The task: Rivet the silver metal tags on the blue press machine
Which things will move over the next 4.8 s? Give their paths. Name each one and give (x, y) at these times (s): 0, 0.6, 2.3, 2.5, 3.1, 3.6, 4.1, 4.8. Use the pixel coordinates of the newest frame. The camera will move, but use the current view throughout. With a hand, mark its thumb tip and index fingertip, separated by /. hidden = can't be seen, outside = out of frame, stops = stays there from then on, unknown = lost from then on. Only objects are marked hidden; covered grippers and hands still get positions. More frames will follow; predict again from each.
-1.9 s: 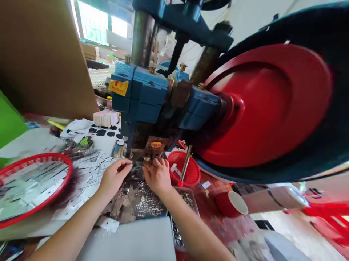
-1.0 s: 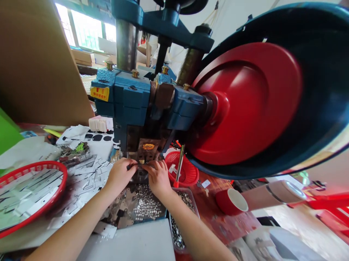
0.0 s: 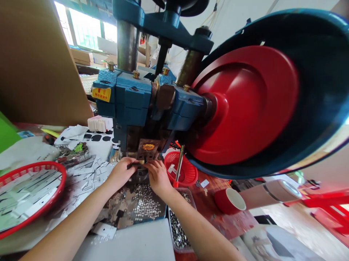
stack of silver metal tags: (130, 165) (131, 165) (92, 206) (93, 210) (100, 210) (107, 194) (113, 190) (125, 193)
silver metal tag: hidden hidden hidden hidden hidden hidden (122, 187) (130, 190)
left hand: (135, 165)/(138, 162) (136, 165)/(139, 162) (96, 211)/(97, 203) (98, 211)/(99, 206) (100, 210)/(96, 211) (109, 195)/(111, 188) (120, 188)/(120, 181) (130, 191)/(133, 187)
right hand: (150, 170)/(140, 164) (146, 172)/(137, 168) (165, 173)/(161, 170) (145, 166)/(146, 164) (145, 196)/(142, 199) (146, 184)/(144, 187) (142, 165)/(141, 165) (136, 194)/(131, 189)

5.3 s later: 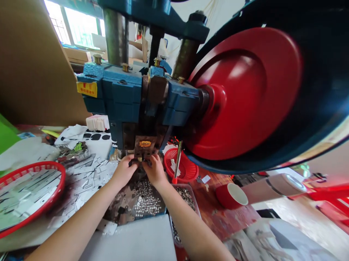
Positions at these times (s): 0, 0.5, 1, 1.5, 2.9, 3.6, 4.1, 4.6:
stack of silver metal tags: (131, 162) (131, 161) (125, 194) (128, 192) (127, 165) (131, 163) (131, 162) (114, 170)
left hand: (138, 162)/(140, 157) (136, 162)/(137, 157) (129, 193)/(128, 192) (128, 193)/(128, 190) (134, 162)/(135, 162) (135, 161)/(137, 160) (135, 162)/(139, 160) (119, 167)/(121, 162)
right hand: (144, 162)/(142, 159) (144, 162)/(143, 158) (159, 176)/(155, 176) (154, 178)/(151, 179) (142, 172)/(141, 163) (138, 169)/(139, 167) (141, 168)/(139, 165) unknown

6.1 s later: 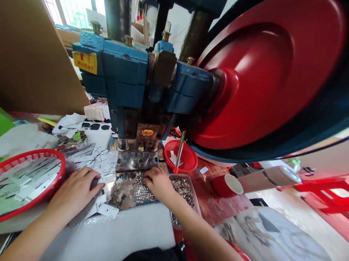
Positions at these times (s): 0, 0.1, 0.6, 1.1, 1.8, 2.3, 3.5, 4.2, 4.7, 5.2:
stack of silver metal tags: (96, 182) (97, 182) (105, 179) (113, 177) (133, 153) (134, 151) (111, 191) (124, 202) (118, 204) (122, 201)
silver metal tag: hidden hidden hidden (121, 177) (140, 152) (142, 152) (139, 155) stops
left hand: (103, 183)/(100, 178) (103, 182)/(100, 179) (98, 172)/(98, 169) (115, 172)/(115, 170) (138, 152)/(139, 150) (139, 152)/(143, 148) (113, 191)/(114, 188) (119, 212)/(123, 211) (116, 214)/(118, 202) (115, 208)/(119, 199)
right hand: (146, 178)/(144, 179) (146, 177)/(145, 178) (146, 179)/(143, 181) (142, 157)/(140, 158) (146, 152)/(143, 149) (146, 151)/(142, 148) (134, 182)/(131, 182) (129, 178)/(127, 182) (203, 176)/(201, 180) (197, 174)/(193, 172)

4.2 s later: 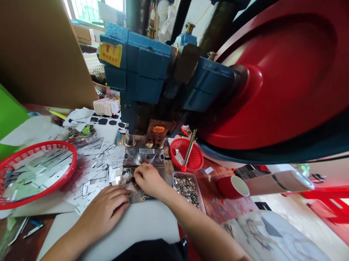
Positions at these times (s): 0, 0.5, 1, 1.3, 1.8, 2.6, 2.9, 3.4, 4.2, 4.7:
stack of silver metal tags: (131, 196) (125, 197) (128, 195) (127, 197) (126, 198) (126, 198) (125, 198) (125, 198) (127, 168) (133, 150)
left hand: (127, 205)/(130, 204) (123, 206)/(125, 196) (122, 201)/(125, 192) (122, 200)/(125, 191) (123, 200)/(125, 191) (124, 200)/(125, 190) (123, 199)/(125, 190) (124, 198)/(126, 190) (135, 166)/(136, 164) (140, 147)/(141, 148)
right hand: (136, 173)/(134, 177) (209, 176)/(207, 180) (203, 174)/(199, 171) (166, 168)/(162, 162) (164, 165)/(161, 162) (165, 159)/(162, 160) (166, 159)/(161, 160) (168, 161)/(163, 159) (153, 150)/(151, 152) (146, 157)/(146, 152)

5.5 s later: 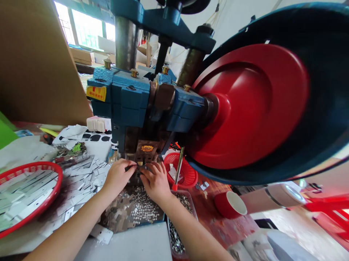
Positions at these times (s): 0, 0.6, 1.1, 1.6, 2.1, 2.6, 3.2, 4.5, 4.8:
stack of silver metal tags: (129, 167) (122, 165) (99, 190) (94, 211) (84, 226) (99, 208) (111, 203) (134, 165) (133, 165)
silver metal tag: (138, 169) (138, 169) (144, 167) (150, 165) hidden hidden hidden hidden hidden
silver metal tag: hidden hidden hidden hidden hidden hidden (121, 196) (140, 165) (139, 164)
left hand: (135, 165)/(136, 165) (128, 163)/(128, 160) (107, 187)/(107, 184) (99, 209)/(103, 206) (90, 226)/(86, 225) (102, 209)/(105, 200) (113, 206)/(122, 188) (139, 164)/(142, 162) (139, 165)/(142, 162)
right hand: (141, 175)/(139, 169) (161, 174)/(155, 171) (180, 181)/(169, 175) (154, 165)/(155, 168) (149, 193)/(144, 194) (143, 194)/(140, 197) (140, 172)/(138, 170) (145, 166)/(143, 163) (144, 165)/(142, 163)

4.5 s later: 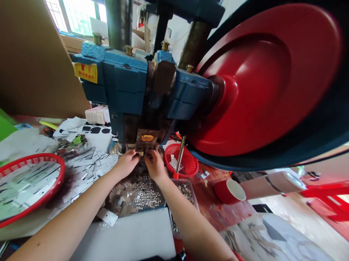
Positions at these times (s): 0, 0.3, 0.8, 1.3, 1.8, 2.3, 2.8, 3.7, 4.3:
stack of silver metal tags: (135, 155) (134, 155) (126, 183) (132, 185) (122, 182) (118, 181) (118, 182) (119, 171) (126, 157)
left hand: (140, 155)/(143, 153) (140, 155)/(143, 153) (128, 184)/(128, 180) (130, 186)/(134, 183) (125, 181)/(127, 174) (125, 179)/(125, 176) (125, 179)/(124, 178) (126, 168)/(126, 166) (133, 155)/(134, 154)
right hand: (146, 156)/(144, 153) (145, 155)/(143, 153) (159, 169)/(156, 168) (157, 172)/(155, 168) (145, 158)/(143, 159) (138, 166)/(137, 160) (136, 168)/(134, 168) (142, 156)/(141, 157) (137, 164)/(136, 160)

